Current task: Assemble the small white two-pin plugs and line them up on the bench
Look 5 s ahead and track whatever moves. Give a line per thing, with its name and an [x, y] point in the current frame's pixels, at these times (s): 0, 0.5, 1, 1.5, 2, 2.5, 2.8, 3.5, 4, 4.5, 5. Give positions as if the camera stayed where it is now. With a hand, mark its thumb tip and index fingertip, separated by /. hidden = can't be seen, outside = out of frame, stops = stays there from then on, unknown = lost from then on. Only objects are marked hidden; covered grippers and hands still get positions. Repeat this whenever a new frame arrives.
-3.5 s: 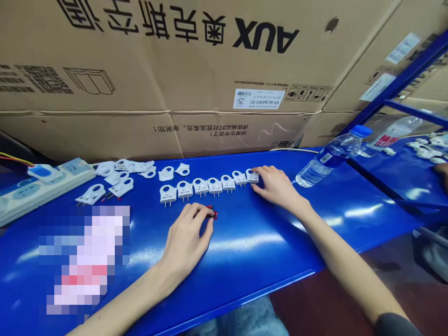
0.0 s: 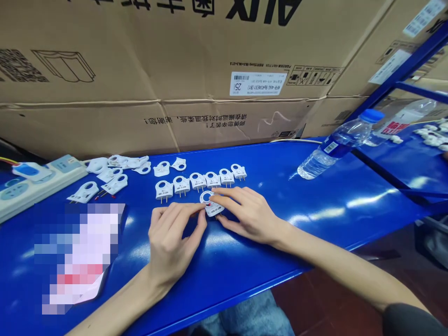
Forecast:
white two-pin plug with ring top: [211, 203] [208, 204] [212, 201] [238, 171] [254, 170] stops
white two-pin plug with ring top: [239, 172] [239, 172] [239, 172] [239, 172] [239, 172] [239, 172] [239, 172] [221, 184] [213, 201] [213, 204] [211, 206]
left hand: [204, 211]/[206, 209] [203, 212]/[208, 210] [203, 213]/[208, 201] [211, 219]/[217, 210] [207, 217]/[213, 217] [208, 217]/[213, 216] [210, 217]/[216, 215] [205, 213]/[207, 209] [201, 210]/[206, 207] [202, 209]/[202, 206] [204, 210]/[196, 205]
right hand: [219, 215]/[210, 200] [218, 216]/[210, 206] [220, 213]/[214, 202] [240, 181]/[237, 165] [258, 176]/[256, 170] [259, 177]/[253, 168] [249, 180]/[244, 165] [224, 200]/[223, 190] [218, 215]/[212, 195] [217, 216]/[208, 198] [216, 218]/[208, 200]

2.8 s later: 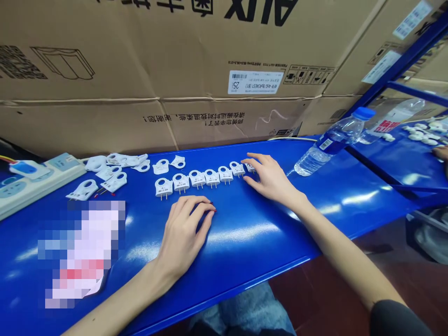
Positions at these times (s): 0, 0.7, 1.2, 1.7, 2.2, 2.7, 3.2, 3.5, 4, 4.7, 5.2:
white two-pin plug with ring top: [237, 169] [220, 180] [213, 196] [213, 199] [211, 201] [211, 200] [216, 190] [247, 155] [240, 169] stops
left hand: [209, 212]/[215, 210] [205, 208]/[207, 204] [201, 205]/[206, 203] [202, 205]/[202, 202] [203, 205]/[196, 200] [201, 206]/[198, 201] [203, 214]/[207, 206] [209, 215]/[213, 212] [209, 215]/[213, 209] [209, 214]/[217, 202] [209, 215]/[215, 211]
right hand: [247, 177]/[242, 162] [223, 196]/[222, 186] [217, 210]/[211, 190] [217, 211]/[208, 193] [216, 213]/[208, 195] [216, 214]/[208, 200] [218, 207]/[215, 195] [244, 169]/[247, 149] [242, 179]/[238, 167] [243, 183]/[237, 170] [231, 191]/[228, 183]

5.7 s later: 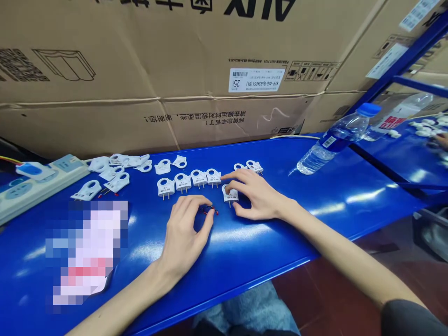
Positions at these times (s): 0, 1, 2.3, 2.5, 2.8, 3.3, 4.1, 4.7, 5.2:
white two-pin plug with ring top: [230, 192] [229, 193] [219, 207] [219, 207] [219, 205] [220, 203] [221, 202] [222, 196] [227, 185]
left hand: [210, 209]/[212, 207] [209, 208]/[215, 206] [210, 208]/[213, 206] [210, 208]/[212, 205] [208, 207]/[209, 207] [209, 209]/[211, 205] [209, 211]/[215, 203] [212, 212]/[215, 199] [203, 216]/[207, 215]
right hand: [236, 203]/[226, 197] [228, 210]/[220, 187] [219, 223]/[209, 197] [219, 223]/[213, 201] [220, 222]/[217, 207] [220, 222]/[219, 207] [221, 220]/[218, 203] [222, 213]/[219, 195] [226, 200]/[221, 183]

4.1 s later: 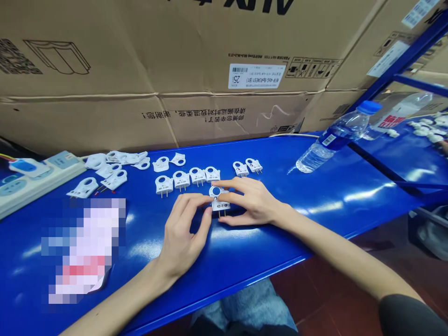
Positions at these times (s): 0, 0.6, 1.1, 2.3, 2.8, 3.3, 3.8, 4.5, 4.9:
white two-pin plug with ring top: [220, 200] [221, 193] [226, 183] [225, 172] stops
white two-pin plug with ring top: [213, 174] [213, 174] [213, 174] [213, 174] [219, 194] [221, 194] [221, 194] [220, 200] [219, 202]
left hand: [208, 209]/[213, 201] [211, 210]/[213, 197] [201, 213]/[206, 213] [205, 216]/[211, 214] [209, 212]/[214, 205] [217, 216]/[224, 209] [214, 216]/[218, 215] [203, 206]/[209, 206] [202, 208]/[209, 211]
right hand: [220, 218]/[217, 200] [221, 211]/[218, 193] [225, 198]/[219, 181] [228, 186]/[215, 168] [228, 198]/[222, 199] [226, 200]/[217, 192] [227, 204]/[218, 193] [228, 209]/[218, 199] [226, 211]/[218, 202]

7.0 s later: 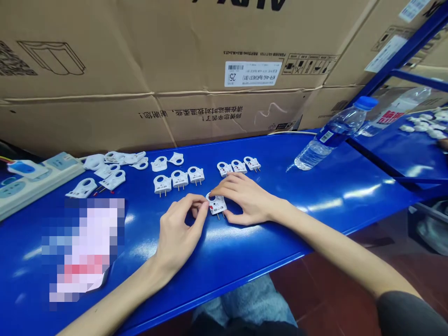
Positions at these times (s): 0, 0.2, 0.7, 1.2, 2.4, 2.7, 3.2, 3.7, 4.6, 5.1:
right hand: [225, 211]/[211, 198] [226, 211]/[211, 198] [227, 211]/[216, 201] [226, 211]/[216, 202] [225, 212]/[215, 202] [225, 211]/[215, 202] [225, 213]/[217, 204] [225, 215]/[217, 204] [224, 217]/[210, 196] [222, 221]/[210, 197]

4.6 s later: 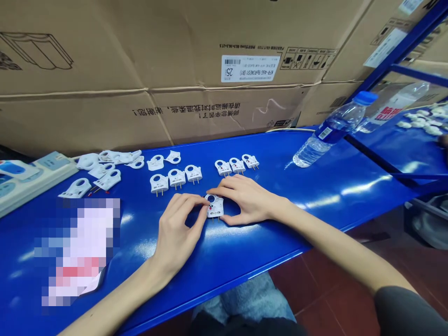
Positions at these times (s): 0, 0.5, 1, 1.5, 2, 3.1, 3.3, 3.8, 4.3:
white two-pin plug with ring top: [215, 206] [214, 207] [214, 205] [217, 200] [221, 193] [210, 186] [210, 185] [209, 181] [205, 175]
white two-pin plug with ring top: [193, 173] [193, 173] [193, 173] [193, 173] [193, 173] [193, 173] [193, 172] [193, 180] [196, 193]
left hand: [205, 205]/[209, 206] [203, 205]/[208, 205] [205, 207]/[210, 207] [202, 207]/[210, 200] [205, 207]/[209, 196] [203, 205]/[202, 191] [205, 205]/[202, 190] [201, 205]/[199, 189] [196, 206]/[202, 202]
right hand: [222, 216]/[208, 195] [220, 220]/[207, 196] [220, 217]/[207, 194] [226, 210]/[210, 188] [229, 199]/[215, 184] [221, 199]/[213, 190] [219, 201]/[214, 194] [219, 200]/[210, 190] [218, 202]/[208, 185]

